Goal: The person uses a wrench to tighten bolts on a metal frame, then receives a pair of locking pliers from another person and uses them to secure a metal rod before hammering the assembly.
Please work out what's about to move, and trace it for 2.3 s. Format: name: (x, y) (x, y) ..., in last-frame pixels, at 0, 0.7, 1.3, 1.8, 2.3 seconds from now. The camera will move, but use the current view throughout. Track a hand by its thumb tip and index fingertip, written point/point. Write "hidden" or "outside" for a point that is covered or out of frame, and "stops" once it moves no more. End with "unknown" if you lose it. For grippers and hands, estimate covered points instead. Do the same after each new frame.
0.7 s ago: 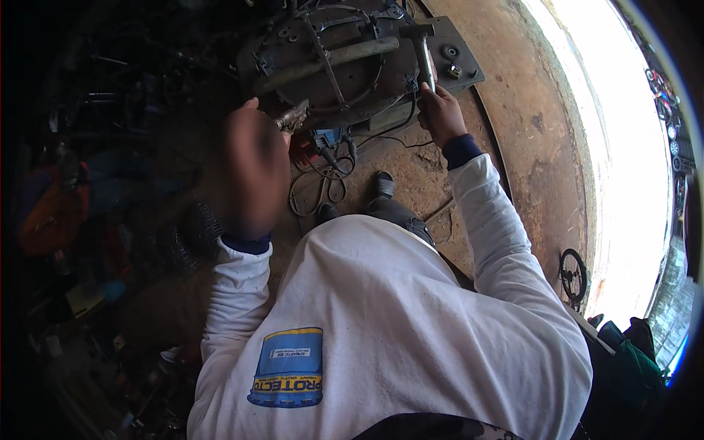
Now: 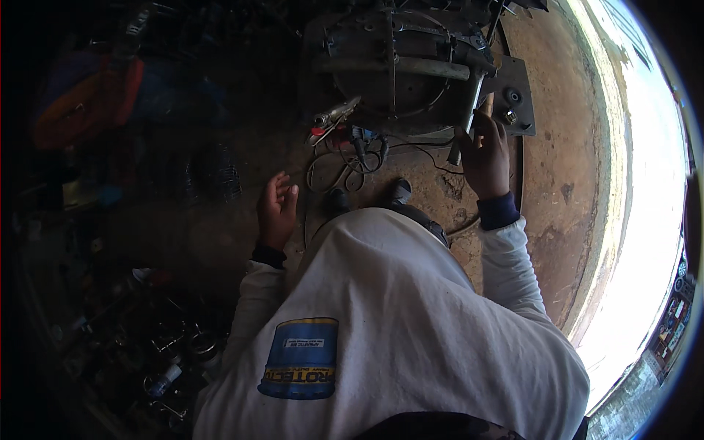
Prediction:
left hand: (294, 187)/(283, 173) (308, 254)/(301, 252) (327, 230)/(335, 230) (337, 209)/(337, 207) (331, 218)/(333, 215)
right hand: (458, 131)/(475, 113) (391, 186)/(386, 168) (373, 206)/(367, 187) (398, 211)/(392, 188) (396, 200)/(393, 183)

